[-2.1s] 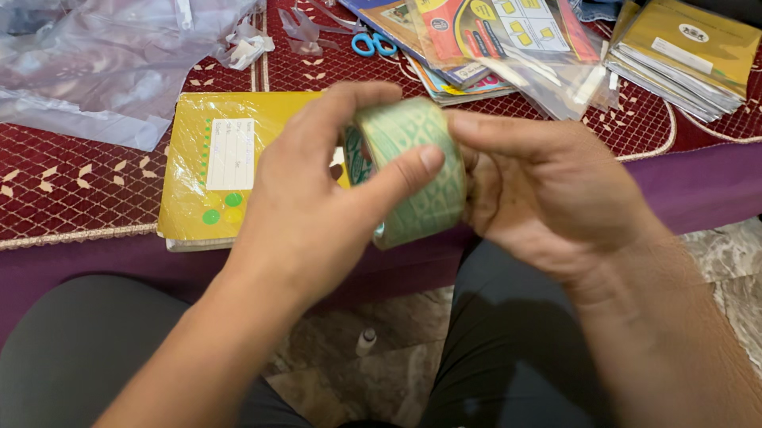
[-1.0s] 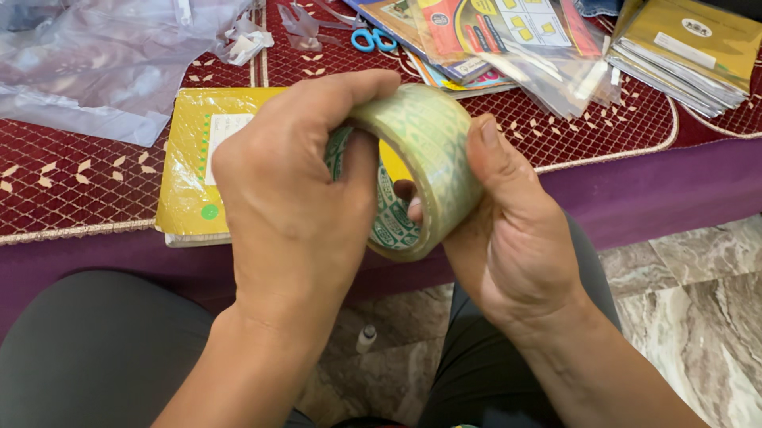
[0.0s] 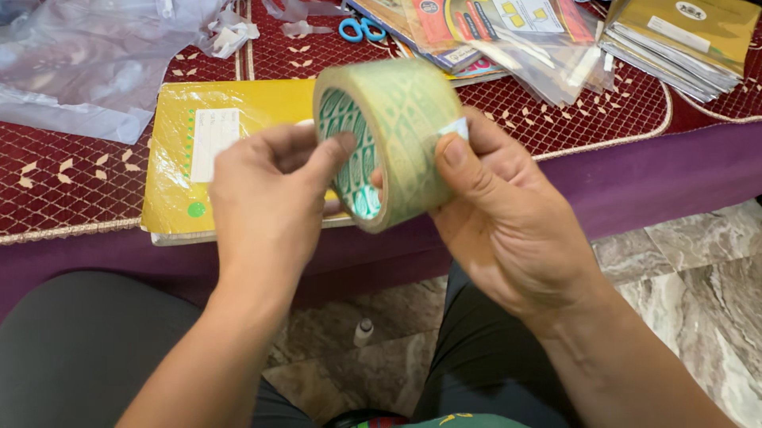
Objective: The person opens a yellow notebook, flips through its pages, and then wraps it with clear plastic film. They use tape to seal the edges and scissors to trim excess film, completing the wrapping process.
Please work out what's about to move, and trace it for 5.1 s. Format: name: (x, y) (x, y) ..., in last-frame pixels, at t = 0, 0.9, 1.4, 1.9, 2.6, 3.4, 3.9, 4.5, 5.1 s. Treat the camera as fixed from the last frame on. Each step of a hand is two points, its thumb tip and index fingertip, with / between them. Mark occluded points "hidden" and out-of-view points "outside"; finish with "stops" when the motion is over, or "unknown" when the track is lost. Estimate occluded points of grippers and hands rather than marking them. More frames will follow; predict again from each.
roll of clear tape: (391, 143) (405, 151) (437, 154) (440, 127) (446, 181) (440, 199) (485, 153) (463, 159) (475, 116)
left hand: (343, 145)/(335, 144) (358, 127)/(358, 132) (406, 138)/(450, 98) (410, 107)/(402, 56) (422, 102)/(448, 161) (454, 121)/(466, 159) (486, 217)/(514, 129) (464, 82)/(495, 106) (483, 171)/(443, 47)
right hand: (451, 140)/(408, 115) (426, 231)/(400, 162) (470, 123)/(438, 122) (480, 135)/(449, 128) (514, 77)/(466, 137) (522, 43)/(430, 112) (494, 85)/(420, 119) (550, 68)/(430, 103) (504, 81)/(442, 82)

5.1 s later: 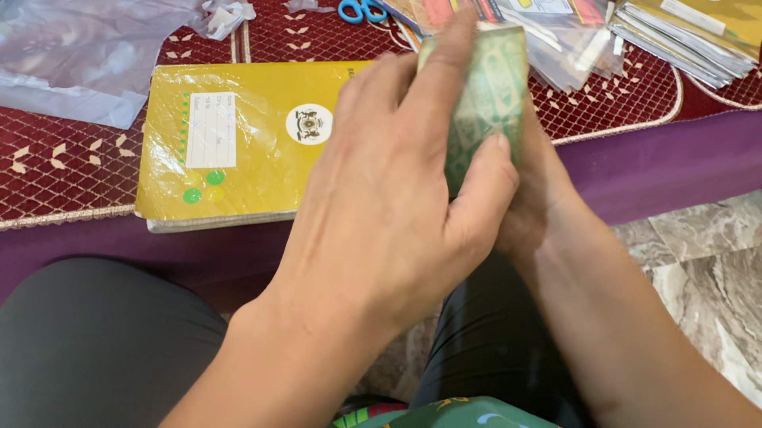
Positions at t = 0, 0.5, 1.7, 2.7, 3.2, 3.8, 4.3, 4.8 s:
roll of clear tape: (482, 101) (460, 104) (445, 142) (436, 239) (471, 217) (469, 187) (457, 190) (465, 188)
left hand: (490, 159)/(451, 24) (460, 188)/(481, 75) (484, 198)/(428, 73) (402, 216)/(405, 223) (443, 192)/(424, 202) (434, 175)/(439, 201) (418, 153)/(428, 180) (431, 162)/(440, 193)
right hand: (513, 65)/(448, 65) (479, 84)/(430, 94) (510, 107)/(426, 128) (408, 179)/(379, 255) (463, 106)/(416, 181) (491, 83)/(461, 126) (477, 91)/(450, 123) (482, 89)/(460, 122)

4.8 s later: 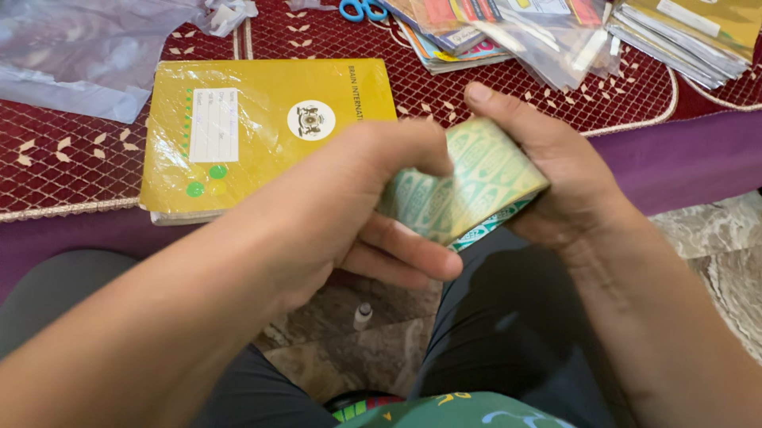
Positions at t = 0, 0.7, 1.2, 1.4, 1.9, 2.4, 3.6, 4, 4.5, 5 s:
roll of clear tape: (467, 184) (461, 185) (459, 180) (466, 173) (462, 179) (465, 175) (443, 240) (434, 259) (461, 225) (437, 254)
left hand: (432, 157)/(441, 189) (416, 170)/(436, 198) (445, 192)/(452, 187) (441, 185)/(441, 179) (437, 191)/(448, 180) (433, 144)/(438, 179) (416, 217)/(431, 181) (404, 213)/(410, 199) (423, 192)/(454, 143) (407, 203)/(406, 188)
right hand: (485, 84)/(463, 118) (469, 92)/(458, 121) (477, 85)/(458, 111) (488, 80)/(462, 107) (486, 86)/(464, 112) (491, 80)/(469, 102) (436, 155)/(408, 174) (419, 179)/(397, 198) (455, 140)/(426, 158) (421, 172)/(403, 190)

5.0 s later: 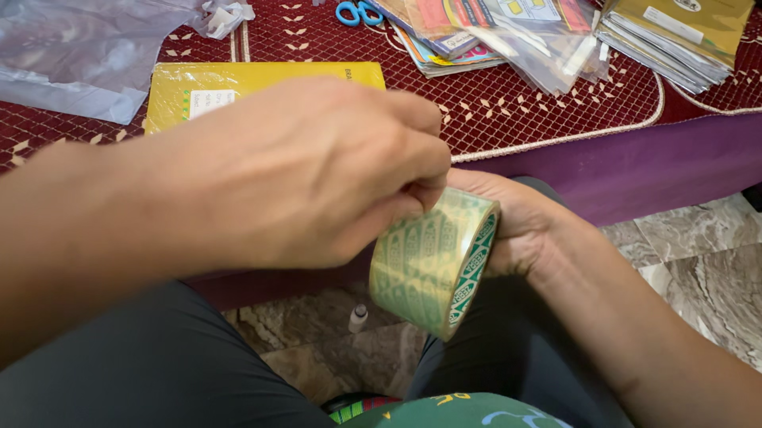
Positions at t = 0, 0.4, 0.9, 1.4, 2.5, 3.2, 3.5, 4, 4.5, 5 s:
roll of clear tape: (435, 262) (460, 220) (453, 229) (472, 203) (450, 247) (415, 288) (439, 225) (441, 217) (445, 221) (446, 229)
left hand: (407, 211)/(405, 197) (429, 262)/(476, 136) (422, 295)/(490, 186) (440, 214)/(475, 115) (403, 236)/(442, 189) (383, 253)/(385, 241) (412, 201)/(409, 220) (409, 179)/(421, 197) (405, 198)/(431, 203) (414, 213)/(423, 226)
right hand: (419, 178)/(401, 196) (459, 134)/(419, 157) (451, 135)/(411, 154) (470, 127)/(431, 142) (444, 157)/(412, 185) (402, 205)/(380, 228) (450, 130)/(423, 167) (459, 119)/(438, 149) (459, 118)/(440, 153) (460, 129)/(443, 169)

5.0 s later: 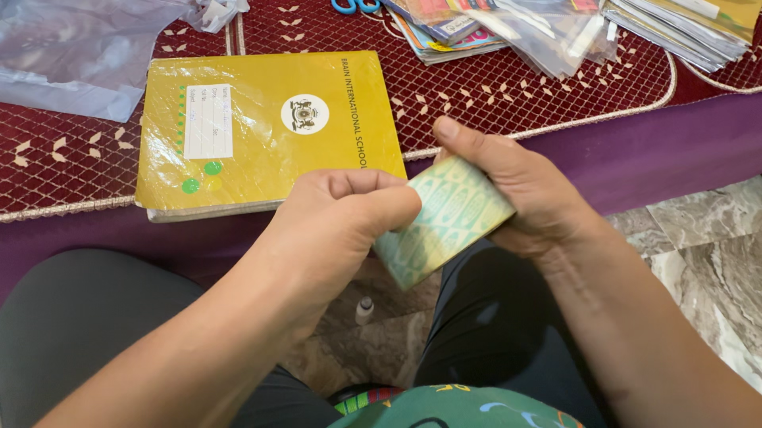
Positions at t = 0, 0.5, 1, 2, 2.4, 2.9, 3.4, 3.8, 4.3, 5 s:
roll of clear tape: (443, 221) (438, 229) (435, 224) (434, 261) (433, 261) (449, 229) (469, 184) (455, 203) (480, 127) (468, 107)
left hand: (408, 205)/(419, 218) (400, 195)/(412, 216) (387, 212)/(414, 212) (417, 234)/(419, 193) (421, 217)/(417, 197) (423, 215)/(403, 155) (399, 110)/(381, 129) (331, 124)/(324, 140) (309, 126)/(302, 134) (244, 92)/(237, 101)
right hand: (456, 119)/(439, 160) (448, 129)/(433, 173) (442, 133)/(425, 169) (421, 179)/(393, 198) (417, 186)/(393, 205) (441, 178)/(413, 187) (489, 141)/(426, 169) (493, 187)/(466, 194) (549, 115)/(535, 113) (501, 101)/(527, 86)

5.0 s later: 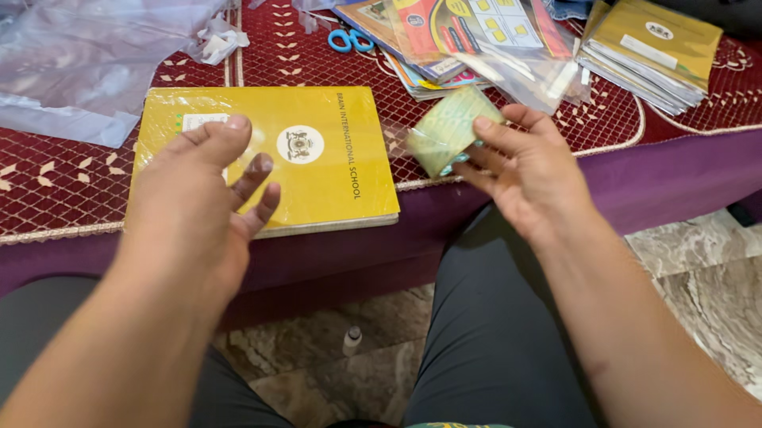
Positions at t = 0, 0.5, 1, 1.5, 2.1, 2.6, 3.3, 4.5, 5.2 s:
roll of clear tape: (454, 132) (451, 155) (370, 267) (364, 280) (346, 280) stops
blue-handled scissors: (348, 38) (348, 38) (348, 38) (348, 38) (348, 38) (327, 27) (380, 27) outside (362, 51)
strip of clear tape: hidden hidden hidden hidden hidden hidden hidden (69, 250) (19, 235)
left hand: (245, 124)/(237, 132) (213, 62)/(237, 75) (18, 202)/(48, 216) (49, 228)/(81, 237) (16, 220)/(41, 238) (19, 236)/(36, 243) (75, 266)/(50, 231) outside outside
right hand: (484, 127)/(507, 113) (498, 163)/(483, 146) (406, 282)/(386, 237) (374, 319)/(387, 246) (356, 190)/(368, 187) (330, 33)/(355, 28) outside/(377, 14) outside (323, 54)/(328, 20)

